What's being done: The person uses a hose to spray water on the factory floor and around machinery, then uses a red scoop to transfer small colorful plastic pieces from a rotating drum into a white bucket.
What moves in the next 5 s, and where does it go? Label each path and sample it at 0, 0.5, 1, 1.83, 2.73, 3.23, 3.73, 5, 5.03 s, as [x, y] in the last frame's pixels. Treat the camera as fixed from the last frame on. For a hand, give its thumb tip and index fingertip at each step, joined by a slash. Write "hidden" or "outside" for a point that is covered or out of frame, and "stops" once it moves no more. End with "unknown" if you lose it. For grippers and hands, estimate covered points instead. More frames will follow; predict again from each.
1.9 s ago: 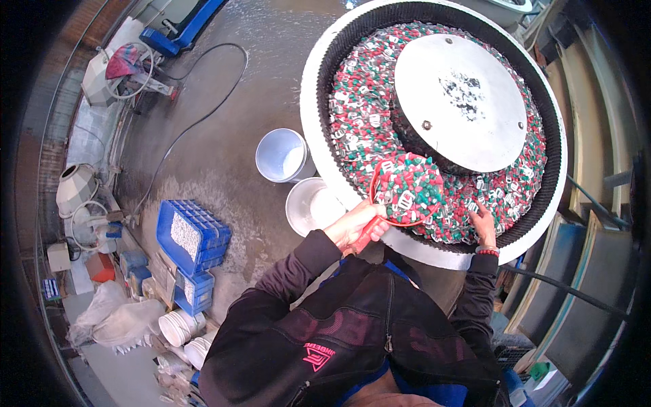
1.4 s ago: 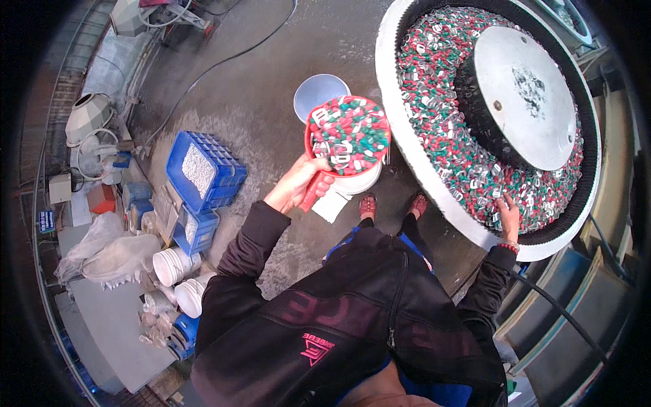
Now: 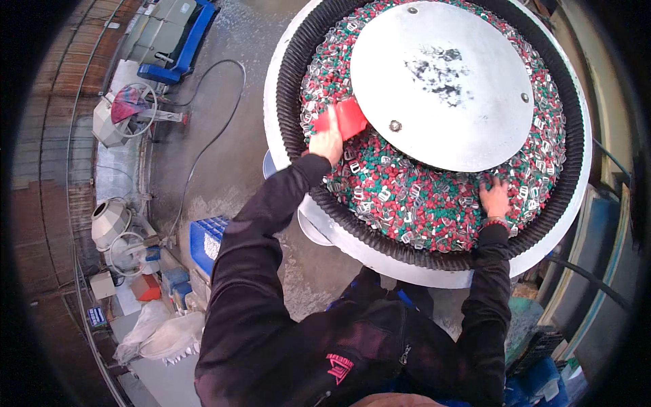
red plastic scoop: [344, 119] [390, 191] [387, 218] [257, 237] [289, 121] [341, 154] [402, 208] [272, 233] [275, 231]
left hand: [331, 140]/[328, 119] [394, 211]/[391, 217] [373, 235]/[371, 239] [265, 255]/[248, 239] [272, 153]/[252, 128] [332, 176]/[321, 144] [401, 217]/[398, 220] [276, 253]/[257, 236] [278, 251]/[263, 234]
right hand: [483, 184]/[494, 177] [420, 196]/[430, 182] [495, 213]/[508, 191] [469, 232]/[484, 213] [502, 216]/[508, 203] [452, 179]/[461, 178] [439, 190]/[443, 179] [482, 246]/[492, 229] [484, 250]/[494, 233]

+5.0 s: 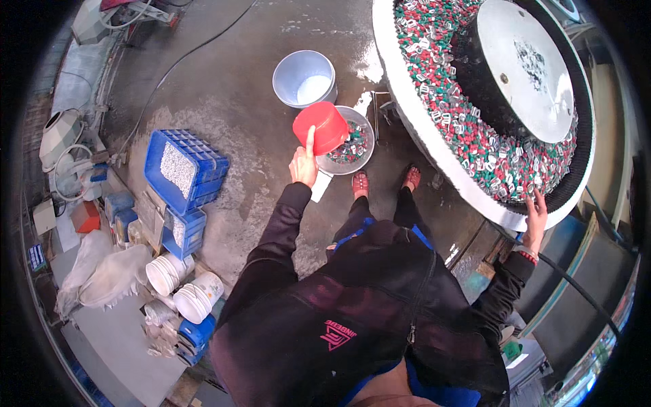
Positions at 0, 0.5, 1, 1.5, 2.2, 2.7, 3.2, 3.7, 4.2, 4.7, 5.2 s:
red plastic scoop: [321, 127] [318, 75] [434, 34] [456, 124] [482, 129] [358, 112] [316, 112] [345, 33] [431, 52] [451, 122] [486, 142]
left hand: [312, 155]/[307, 126] [324, 95]/[310, 90] [419, 41]/[428, 17] [459, 141]/[450, 146] [469, 150]/[465, 150] [347, 142]/[343, 145] [309, 144]/[310, 117] [338, 58]/[311, 38] [417, 60]/[422, 34] [454, 142]/[439, 134] [471, 155]/[469, 159]
right hand: [528, 198]/[533, 188] [542, 197]/[547, 189] [526, 150]/[531, 149] [493, 131]/[491, 129] [528, 174]/[541, 163] [519, 170]/[534, 160] [531, 200]/[545, 188] [530, 180]/[542, 170] [508, 151]/[514, 149] [489, 137]/[488, 137] [522, 166]/[520, 171]

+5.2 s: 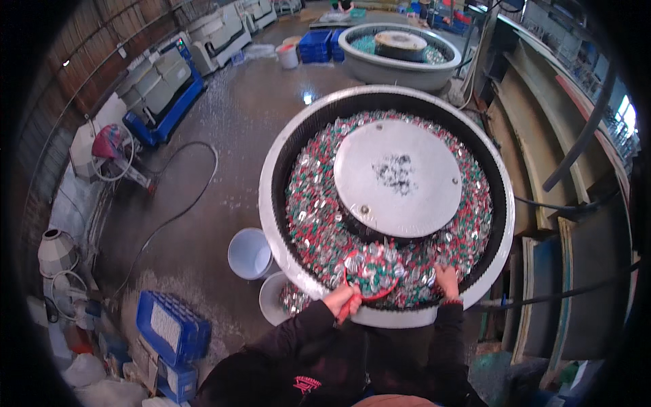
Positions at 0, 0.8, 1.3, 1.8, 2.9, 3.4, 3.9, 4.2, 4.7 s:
red plastic scoop: [369, 275] [245, 298] [244, 289] [266, 234] [372, 274] [377, 280] [274, 299] [244, 306] [244, 294]
left hand: [359, 291]/[356, 296] [245, 318]/[234, 307] [249, 312]/[235, 294] [255, 256]/[244, 242] [378, 286]/[376, 288] [369, 295]/[367, 298] [266, 321]/[265, 323] [242, 322]/[230, 307] [248, 317]/[235, 303]
right hand: [435, 265]/[440, 268] [424, 277]/[427, 271] [442, 285]/[446, 277] [451, 272]/[456, 263] [395, 260]/[396, 256] [449, 262]/[457, 245] [427, 269]/[436, 255] [428, 276]/[437, 262] [463, 286]/[469, 271]

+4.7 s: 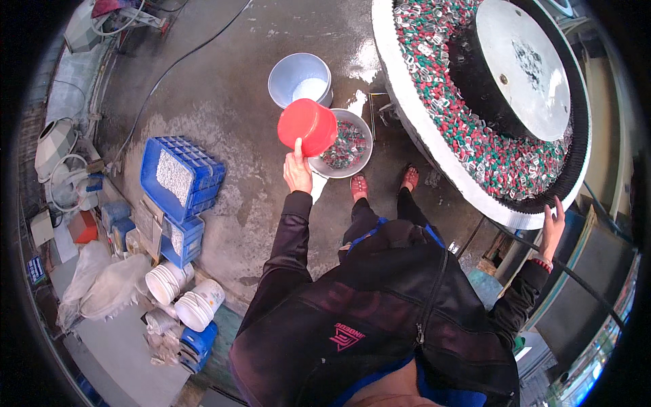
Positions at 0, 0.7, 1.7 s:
red plastic scoop: [307, 127] [440, 24] [470, 166]
left hand: [304, 159]/[294, 139] [411, 26]/[427, 2] [471, 157]/[472, 164]
right hand: [547, 206]/[555, 195] [520, 153]/[528, 150] [491, 142]/[491, 144]

